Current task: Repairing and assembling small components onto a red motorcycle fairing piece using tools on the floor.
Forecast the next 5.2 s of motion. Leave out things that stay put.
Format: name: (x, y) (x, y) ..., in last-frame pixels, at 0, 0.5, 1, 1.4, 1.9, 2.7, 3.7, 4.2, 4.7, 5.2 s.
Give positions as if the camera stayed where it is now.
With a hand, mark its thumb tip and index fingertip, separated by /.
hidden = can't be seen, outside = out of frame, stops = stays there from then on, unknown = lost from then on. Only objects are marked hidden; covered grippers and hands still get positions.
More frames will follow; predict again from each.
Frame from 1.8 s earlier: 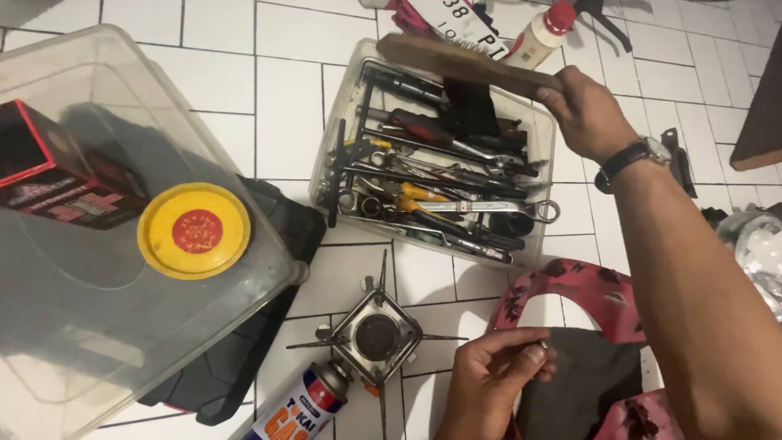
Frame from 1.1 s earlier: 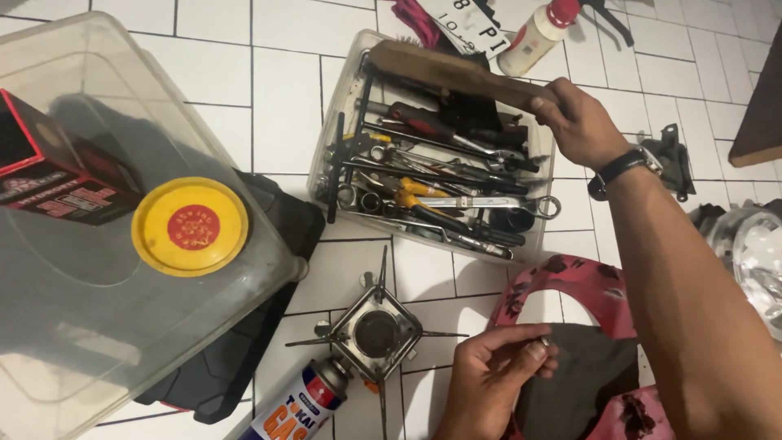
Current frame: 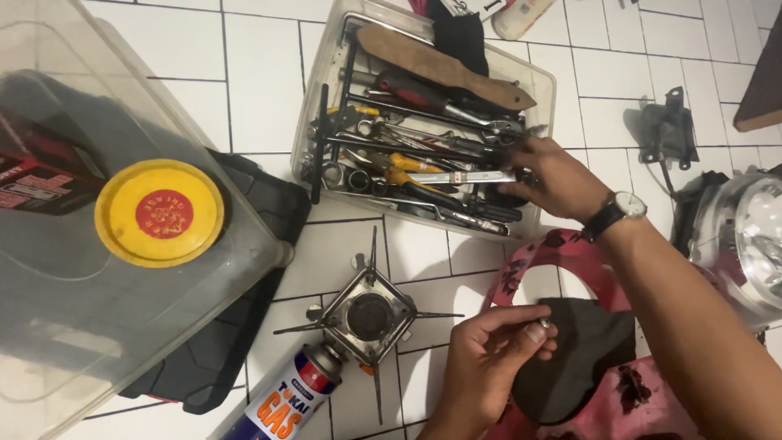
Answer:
silver combination wrench: (472, 177) (468, 201) (470, 178) (470, 178) hidden hidden hidden hidden hidden hidden
black-handled screwdriver with metal cap: hidden hidden hidden (637, 179) (588, 297) (534, 432) (565, 421) (545, 416) (533, 413) (539, 416)
small dark plastic component: hidden hidden hidden hidden outside outside (511, 426) (522, 433) stops
small silver screw: (545, 323) (536, 323) (529, 318) hidden hidden hidden hidden hidden hidden hidden
left hand: (539, 329)/(549, 312) (532, 328)/(542, 313) (524, 324)/(535, 306) (516, 329)/(513, 304) (540, 400)/(537, 379) (483, 429)/(482, 411) (474, 405)/(463, 402) (494, 411)/(491, 385) (521, 396)/(518, 375) (501, 404)/(511, 394)
right hand: (501, 189)/(503, 166) (500, 213)/(498, 203) (468, 144)/(479, 137) (591, 197)/(598, 177) (685, 439)/(674, 419) outside/(524, 426) (539, 412)/(536, 407) (521, 406)/(520, 400) (509, 403)/(508, 402) (518, 406)/(516, 408)

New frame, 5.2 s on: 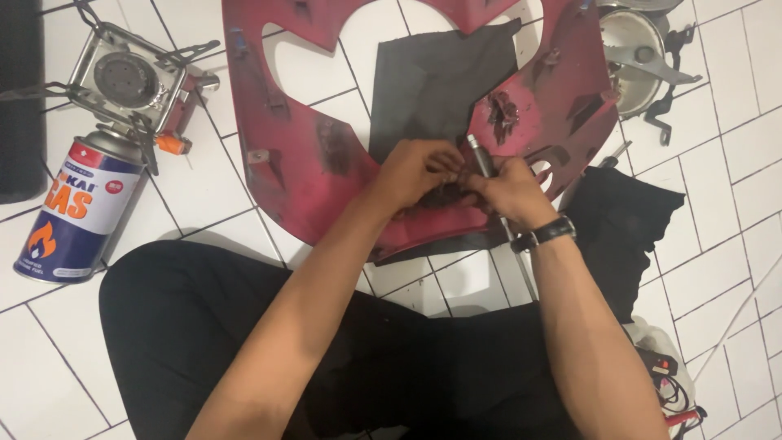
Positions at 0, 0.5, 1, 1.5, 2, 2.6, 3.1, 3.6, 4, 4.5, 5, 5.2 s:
black-handled screwdriver with metal cap: (492, 183) (519, 165) (491, 157) (472, 155) (463, 168) (468, 165) (477, 159) (472, 151) (518, 135) (551, 89) (529, 92) (528, 91)
small dark plastic component: (448, 192) (447, 192) (446, 186) (439, 183) stops
left hand: (448, 177)/(459, 165) (458, 179)/(461, 166) (452, 170)/(458, 160) (453, 197)/(448, 156) (448, 202)/(444, 169) stops
right hand: (468, 177)/(469, 181) (486, 156)/(492, 149) (462, 176)/(469, 166) (462, 168)/(467, 152) (461, 177)/(462, 161) (462, 177)/(464, 161) (465, 177)/(463, 157) (459, 171)/(464, 154) (486, 113)/(501, 114) (618, 65)/(554, 68) (596, 64)/(531, 73) (590, 62)/(529, 71)

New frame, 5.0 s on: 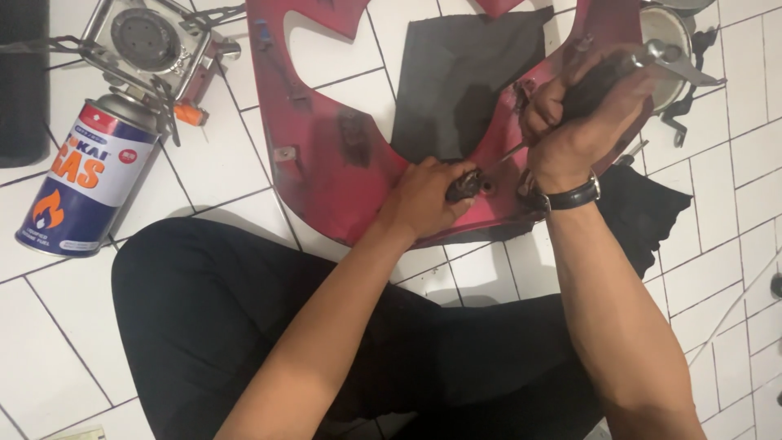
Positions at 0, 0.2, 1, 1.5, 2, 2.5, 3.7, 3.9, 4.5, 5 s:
black-handled screwdriver with metal cap: (574, 103) (572, 101) (576, 97) (582, 83) (581, 81) (513, 98) (561, 113) (553, 103) (553, 110) (550, 131)
right hand: (653, 83)/(575, 82) (646, 79)/(574, 80) (670, 72)/(585, 67) (660, 54)/(585, 54) (678, 57)/(584, 56) (566, 62)/(524, 46) (588, 69)/(609, 45) (599, 80)/(595, 47) (572, 78)/(595, 28) (559, 118)/(573, 91)

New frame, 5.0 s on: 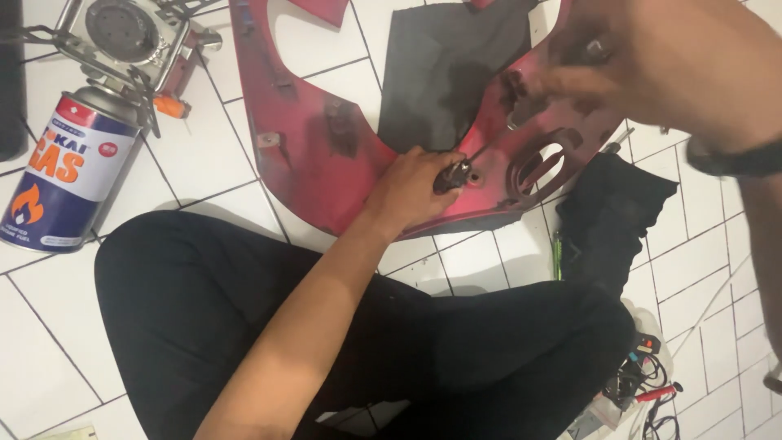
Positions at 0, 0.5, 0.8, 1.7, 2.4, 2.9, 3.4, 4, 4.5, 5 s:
black-handled screwdriver with metal cap: (534, 104) (541, 105) (549, 113) (534, 132) (523, 147) (518, 146) (516, 166) (535, 200) (516, 205) (527, 193)
red motorcycle fairing: (430, 79) (430, 79) (430, 79) (430, 79) (430, 79) (430, 79) (463, 83) (461, 97) (444, 105) (453, 93)
small dark plastic component: (451, 176) (459, 176) (461, 175) (463, 181) (466, 183) (463, 181) (459, 186) (466, 185) (467, 185) (474, 179)
right hand: (543, 90)/(557, 60) (556, 109)/(589, 51) (564, 107)/(608, 87) (545, 143)/(535, 109) (561, 153)/(554, 130) (553, 153)/(545, 134) (539, 177)/(534, 163) (543, 215)/(526, 194) (545, 228)/(535, 193) (541, 204)/(533, 202)

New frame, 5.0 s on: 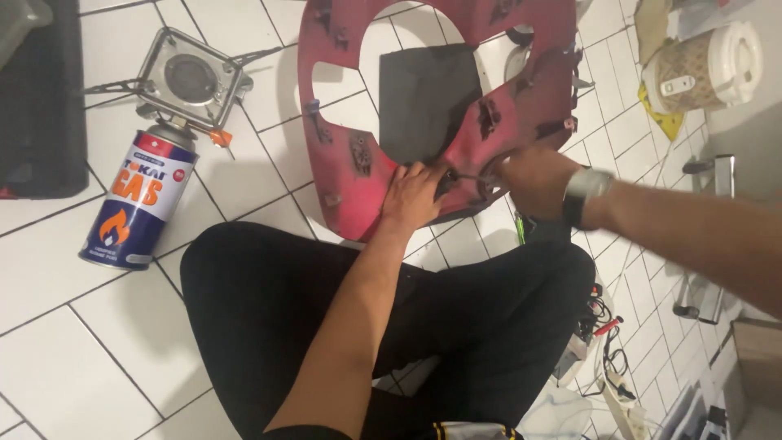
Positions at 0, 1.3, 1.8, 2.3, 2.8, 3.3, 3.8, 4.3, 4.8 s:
black-handled screwdriver with metal cap: (492, 181) (480, 170) (487, 167) (472, 172) (480, 170) (536, 160) (585, 201) (546, 208) (552, 200)
red motorcycle fairing: (437, 100) (439, 95) (438, 94) (438, 96) (444, 96) (429, 87) (408, 85) (426, 95) (432, 85)
small dark plastic component: (446, 182) (446, 178) (445, 178) (443, 179) (447, 178) (439, 169) (427, 165) stops
left hand: (443, 196)/(443, 168) (441, 192)/(443, 161) (444, 190)/(444, 160) (442, 194)/(442, 165) (446, 191)/(447, 161) (438, 188)/(439, 155) (436, 182)/(436, 147) (436, 179)/(429, 158) (413, 193)/(414, 137)
right hand: (505, 188)/(498, 188) (485, 173)/(479, 190) (491, 167)/(489, 184) (499, 182)/(503, 181) (498, 176)/(486, 186) (540, 173)/(530, 160) (583, 214)/(587, 209) (538, 226)/(559, 216) (436, 190)/(434, 147)

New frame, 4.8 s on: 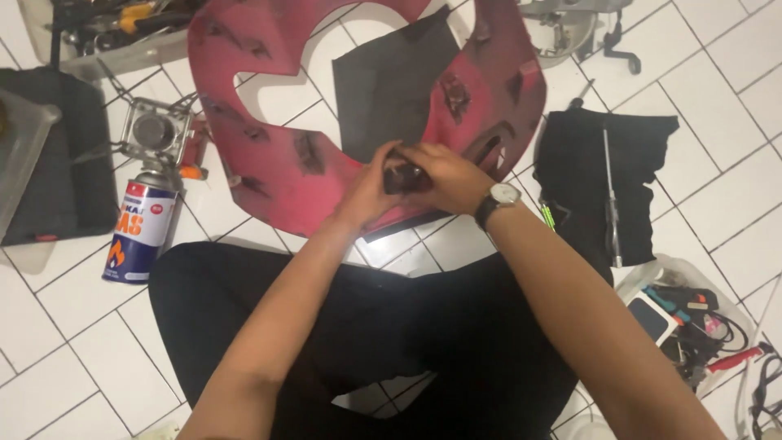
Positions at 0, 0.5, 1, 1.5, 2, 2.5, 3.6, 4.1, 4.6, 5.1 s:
black-handled screwdriver with metal cap: (611, 202) (611, 202) (611, 202) (611, 202) (611, 202) (611, 202) (611, 202) (611, 202) (611, 202) (626, 179)
red motorcycle fairing: (367, 95) (373, 90) (378, 85) (380, 80) (370, 82) (375, 85) (387, 76) (388, 83) (371, 79) (374, 89)
small dark plastic component: (403, 175) (394, 178) (385, 182) (386, 181) (389, 178) (390, 180) stops
left hand: (410, 199)/(397, 141) (399, 193)/(386, 136) (371, 196)/(369, 170) (370, 192)/(376, 171) (372, 194)/(377, 169) (371, 191)/(379, 166) (384, 194)/(386, 165) (389, 194)/(386, 166) (391, 192)/(388, 165) (394, 200)/(393, 170)
right hand: (409, 198)/(395, 155) (398, 195)/(390, 165) (393, 194)/(386, 169) (397, 195)/(386, 169) (408, 189)/(394, 160) (414, 184)/(403, 164) (406, 191)/(416, 165) (409, 192)/(419, 167) (411, 197)/(411, 161) (614, 220)/(626, 217)

